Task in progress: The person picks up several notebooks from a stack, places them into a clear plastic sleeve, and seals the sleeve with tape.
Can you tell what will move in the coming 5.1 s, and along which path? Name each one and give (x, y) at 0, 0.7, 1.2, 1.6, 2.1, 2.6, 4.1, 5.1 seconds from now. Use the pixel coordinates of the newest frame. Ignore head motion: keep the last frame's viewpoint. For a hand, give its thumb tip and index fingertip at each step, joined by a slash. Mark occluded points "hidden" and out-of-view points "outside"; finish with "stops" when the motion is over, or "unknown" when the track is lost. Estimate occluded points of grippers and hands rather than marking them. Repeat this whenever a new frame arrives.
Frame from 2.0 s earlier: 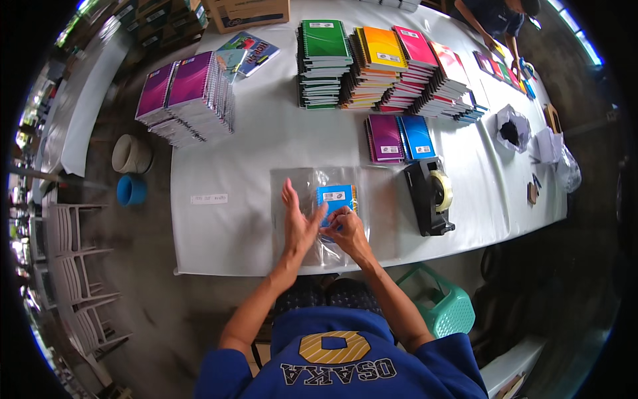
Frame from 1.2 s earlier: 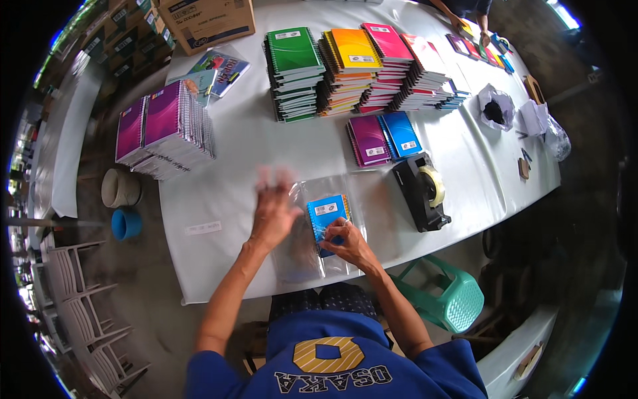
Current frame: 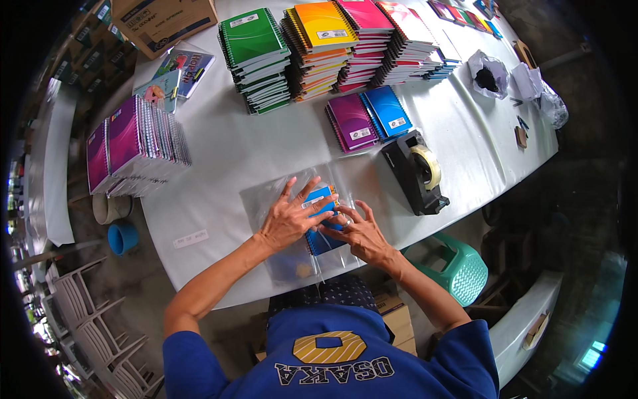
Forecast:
left hand: (315, 222)/(330, 214) (313, 209)/(334, 165) (306, 207)/(333, 162) (306, 219)/(330, 161) (321, 212)/(336, 157) (315, 212)/(329, 159) (297, 228)/(281, 194) (312, 245)/(310, 224)
right hand: (353, 236)/(320, 228) (374, 255)/(352, 245) (434, 197)/(433, 196) (439, 209)/(441, 210) (317, 230)/(322, 220) (317, 222)/(335, 209) (361, 226)/(363, 228) (353, 239)/(350, 212)

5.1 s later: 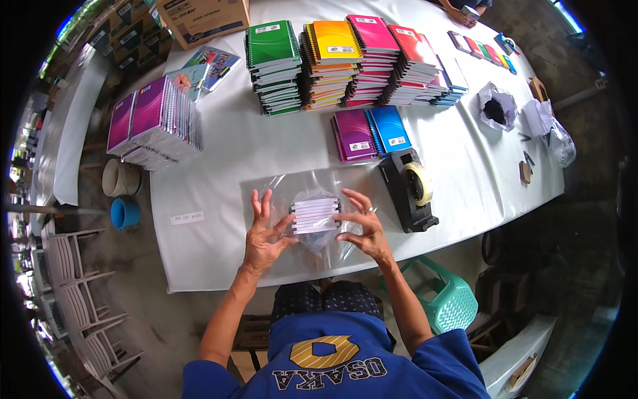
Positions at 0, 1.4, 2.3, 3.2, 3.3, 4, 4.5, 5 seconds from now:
left hand: (297, 241)/(297, 218) (310, 211)/(320, 205) (301, 232)/(323, 214) (298, 232)/(319, 213) (302, 233)/(323, 213) (311, 203)/(325, 176) (262, 243)/(235, 192) (290, 236)/(258, 170)
right hand: (337, 242)/(337, 214) (325, 215)/(324, 205) (431, 208)/(435, 205) (338, 229)/(334, 238) (318, 228)/(315, 238) (303, 247)/(313, 247) (318, 223)/(297, 190) (353, 235)/(337, 200)

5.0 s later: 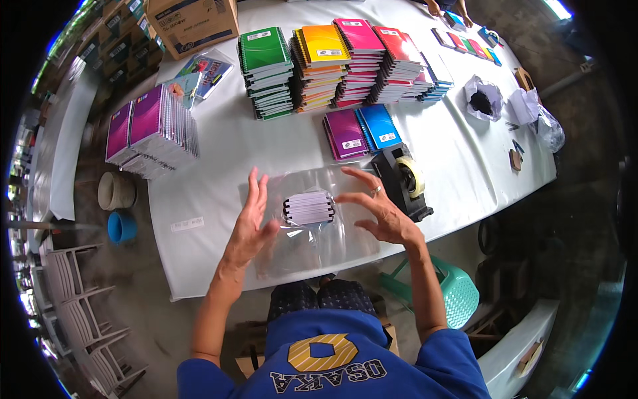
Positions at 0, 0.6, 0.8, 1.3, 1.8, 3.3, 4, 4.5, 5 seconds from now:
left hand: (292, 232)/(257, 170) (281, 197)/(279, 161) (285, 219)/(303, 196) (290, 234)/(289, 206) (292, 232)/(302, 209) (303, 207)/(315, 196) (287, 229)/(308, 200) (283, 224)/(305, 197) (279, 223)/(302, 195)
right hand: (353, 228)/(336, 194) (344, 214)/(343, 215) (329, 230)/(327, 218) (322, 235)/(322, 230) (325, 230)/(320, 207) (313, 204)/(315, 197) (328, 229)/(307, 206) (428, 205)/(427, 205) (429, 223)/(431, 223)

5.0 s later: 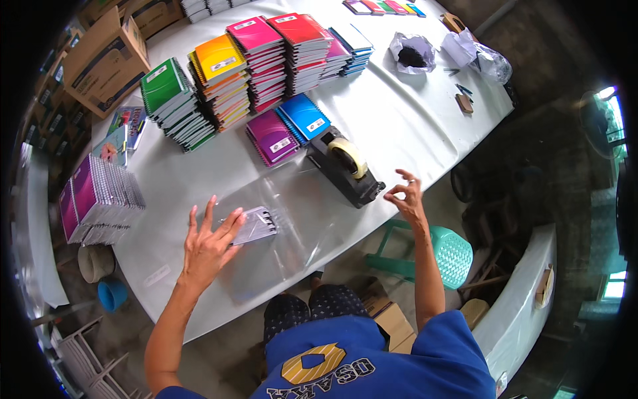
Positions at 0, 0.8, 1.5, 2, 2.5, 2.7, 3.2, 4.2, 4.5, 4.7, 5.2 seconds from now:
plastic-wrapped bundle of spiral notebooks: (250, 225) (256, 224) (258, 226) (272, 241) (182, 216) (83, 182) (64, 209) stops
clear plastic sheet: hidden hidden hidden hidden (268, 240) (268, 240) (268, 240) (203, 233) (228, 245) (268, 227) (289, 219)
left hand: (233, 249)/(242, 216) (243, 245)/(251, 213) (247, 246)/(251, 209) (256, 248)/(272, 228) (92, 220)/(68, 209) (56, 209)/(55, 207) (53, 223)/(59, 207) (194, 261)/(185, 247) (259, 261)/(259, 241) (262, 251)/(250, 228) (291, 244)/(281, 215)
right hand: (387, 197)/(389, 197) (264, 255)/(269, 265) (261, 242)/(263, 250) (289, 242)/(286, 247) (186, 213)/(196, 187) (85, 178)/(104, 152) (70, 200)/(70, 179) (248, 227)/(246, 223) (248, 223)/(252, 206) (272, 212)/(270, 198) (304, 205)/(309, 177)

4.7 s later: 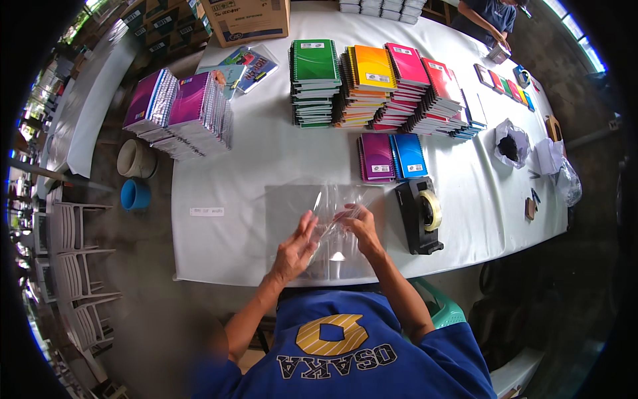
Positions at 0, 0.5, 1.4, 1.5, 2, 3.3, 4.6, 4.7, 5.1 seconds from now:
black tape dispenser: (421, 215) (421, 215) (422, 215) (418, 217) (405, 222) (413, 227) stops
clear plastic sheet: (329, 227) (347, 231) (337, 231) (338, 232) (329, 233) (343, 231) stops
blue spiral notebook: (474, 110) (474, 110) (474, 110) (474, 110) (474, 110) (481, 101) (335, 167) (328, 171) (347, 178)
purple spiral notebook: (377, 157) (377, 157) (377, 157) (377, 157) (377, 157) (377, 157) (372, 158) (369, 159) (379, 170)
left hand: (319, 247)/(321, 223) (338, 252)/(345, 224) (346, 267)/(363, 244) (346, 267)/(364, 244) (349, 267)/(365, 242) (418, 146)/(417, 144) (328, 166)/(329, 161) (319, 167)/(323, 164) (321, 165)/(343, 167)
right hand: (340, 218)/(343, 205) (367, 225)/(383, 205) (422, 239)/(447, 218) (421, 242)/(445, 220) (410, 252)/(432, 224) (481, 126)/(480, 116) (369, 166)/(387, 156) (369, 167)/(387, 158) (377, 158)/(369, 151)

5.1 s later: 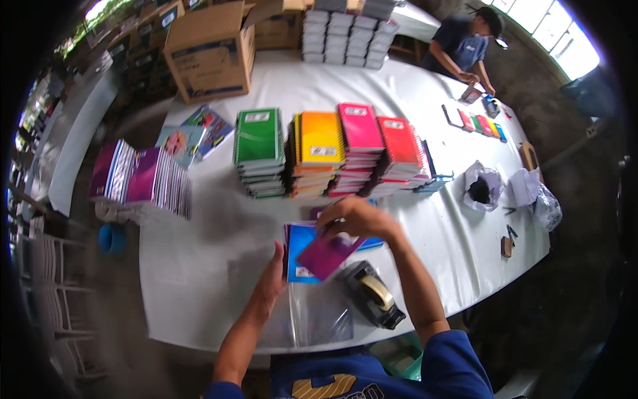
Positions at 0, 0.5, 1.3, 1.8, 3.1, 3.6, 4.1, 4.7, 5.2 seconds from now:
purple spiral notebook: (329, 250) (348, 227) hidden hidden hidden hidden hidden hidden hidden
red spiral notebook: (400, 141) (403, 140) (348, 223) (332, 253) (304, 214) (341, 239) (358, 254) (352, 258) hidden
pink spiral notebook: (361, 128) (361, 128) (364, 126) (310, 221) hidden hidden hidden hidden hidden
yellow spiral notebook: (320, 138) (320, 138) (320, 138) (320, 138) (297, 220) (334, 240) (350, 249) (345, 253) hidden
green spiral notebook: (258, 136) (258, 136) (258, 136) (258, 136) (271, 219) (312, 220) (315, 231) hidden hidden
red spiral notebook: hidden hidden (407, 143) (407, 143) (407, 143) (404, 144) (339, 214) (345, 231) (342, 223)
pink spiral notebook: hidden hidden hidden (362, 124) (362, 124) (362, 124) (362, 124) (342, 196) (317, 237)
left hand: (275, 241)/(301, 239) (326, 232)/(332, 220) (336, 223)/(337, 208) (298, 224)/(311, 217) (243, 225)/(279, 214) (296, 223)/(309, 215) (320, 219)/(329, 213) (304, 219)/(326, 214) (284, 229)/(311, 223)
right hand: (329, 235)/(320, 229) (406, 143)/(420, 148) (372, 145)/(362, 132) (326, 229)/(316, 209) (293, 253)/(279, 239) (404, 169)/(401, 152) (356, 211)/(347, 190) (378, 174)/(367, 169) (326, 161)/(313, 143)

